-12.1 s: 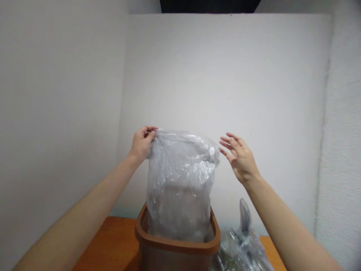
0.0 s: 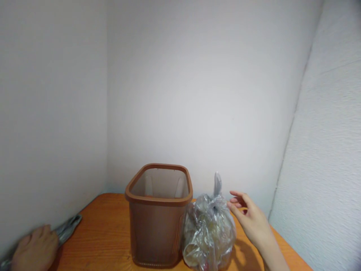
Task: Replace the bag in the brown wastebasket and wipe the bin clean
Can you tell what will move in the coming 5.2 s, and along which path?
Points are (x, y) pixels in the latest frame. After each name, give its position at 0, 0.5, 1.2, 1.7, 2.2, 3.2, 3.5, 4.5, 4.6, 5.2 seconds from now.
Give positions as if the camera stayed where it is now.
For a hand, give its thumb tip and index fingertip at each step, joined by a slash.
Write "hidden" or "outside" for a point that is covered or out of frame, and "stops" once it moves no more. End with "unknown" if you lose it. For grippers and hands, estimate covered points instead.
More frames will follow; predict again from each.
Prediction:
brown wastebasket: (159, 215) (159, 215) (158, 205) (157, 199) (155, 204) (153, 212) stops
plastic bag filled with trash: (209, 232) (208, 228) (214, 209) (200, 143) (159, 162) (160, 186) (159, 186) (158, 192) (159, 191) (161, 194)
right hand: (229, 202)/(230, 194) (217, 207)/(215, 201) (225, 176)/(225, 174) (216, 93)/(217, 94) (182, 120)/(182, 120) (174, 163)/(176, 162) (170, 169)/(168, 170) (164, 175)/(163, 179) (169, 173)/(170, 176) (165, 180)/(167, 175)

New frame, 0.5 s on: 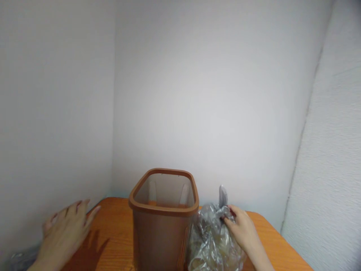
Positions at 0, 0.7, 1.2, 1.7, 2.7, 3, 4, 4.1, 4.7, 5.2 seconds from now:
brown wastebasket: (163, 222) (163, 214) (162, 207) (160, 213) (158, 222) stops
plastic bag filled with trash: (215, 241) (223, 221) (206, 150) (163, 168) (164, 194) (164, 193) (163, 200) (164, 199) (166, 202) (166, 195)
left hand: (103, 203)/(99, 199) (146, 204)/(140, 212) (142, 207)/(139, 213) (144, 206)/(137, 205) (165, 172)/(162, 176) (167, 171)/(162, 176) (162, 183)/(161, 187) (159, 181)/(158, 184) (166, 192)/(162, 192) (154, 174)/(151, 178)
right hand: (225, 217)/(223, 210) (234, 183)/(233, 182) (223, 97)/(224, 98) (188, 125)/(188, 125) (179, 169)/(181, 168) (175, 175)/(173, 176) (169, 182)/(168, 186) (174, 180)/(175, 183) (170, 187)/(172, 181) (188, 180)/(186, 178)

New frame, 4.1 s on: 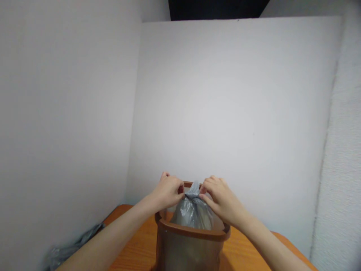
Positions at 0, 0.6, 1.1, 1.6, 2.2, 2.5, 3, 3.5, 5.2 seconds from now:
plastic bag filled with trash: (193, 215) (194, 217) (192, 210) (194, 207) (192, 207) (196, 210) (194, 230) (195, 220) (193, 219)
left hand: (183, 194)/(183, 197) (191, 206)/(187, 206) (176, 187)/(173, 190) (169, 178)/(164, 181) (177, 194)/(176, 194) (172, 197)/(170, 198) (138, 236)/(150, 231) (138, 197)/(142, 189) (166, 188)/(171, 200)
right hand: (201, 194)/(202, 198) (198, 202)/(199, 196) (217, 196)/(213, 193) (229, 200)/(227, 202) (224, 204)/(220, 204) (243, 216)/(232, 216) unknown

